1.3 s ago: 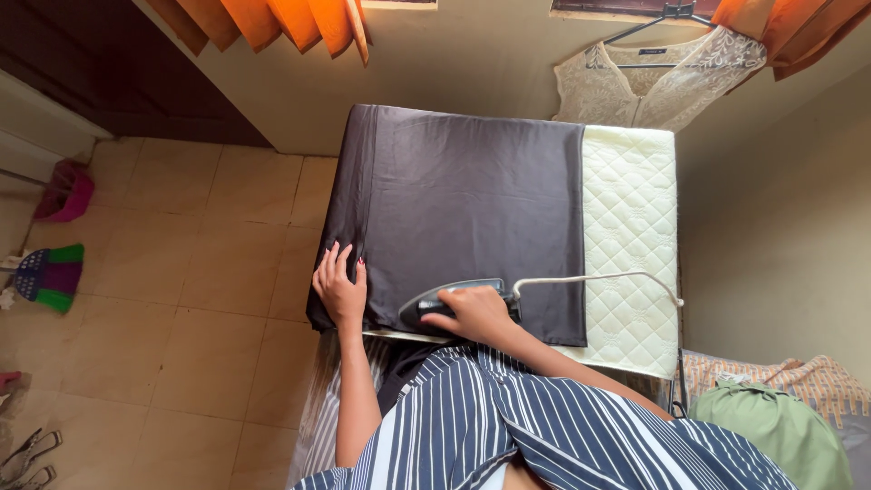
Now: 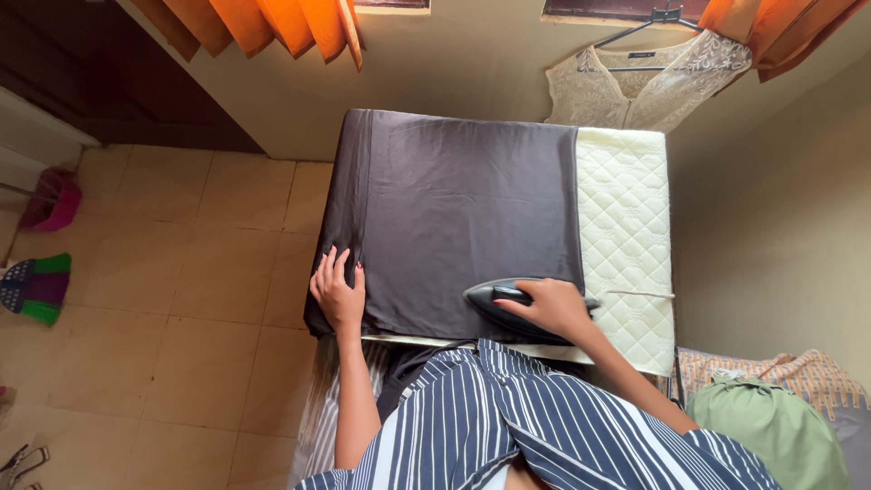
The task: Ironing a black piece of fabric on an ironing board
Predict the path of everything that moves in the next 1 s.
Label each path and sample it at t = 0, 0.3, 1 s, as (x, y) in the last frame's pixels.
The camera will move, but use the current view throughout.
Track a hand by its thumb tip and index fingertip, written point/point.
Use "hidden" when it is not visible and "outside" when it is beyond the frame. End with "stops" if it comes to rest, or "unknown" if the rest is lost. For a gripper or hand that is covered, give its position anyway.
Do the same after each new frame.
dark clothes iron with white cord: (524, 306) (439, 299) (424, 298)
right hand: (497, 305)/(516, 297) (411, 307)/(431, 297) (387, 299)/(415, 290)

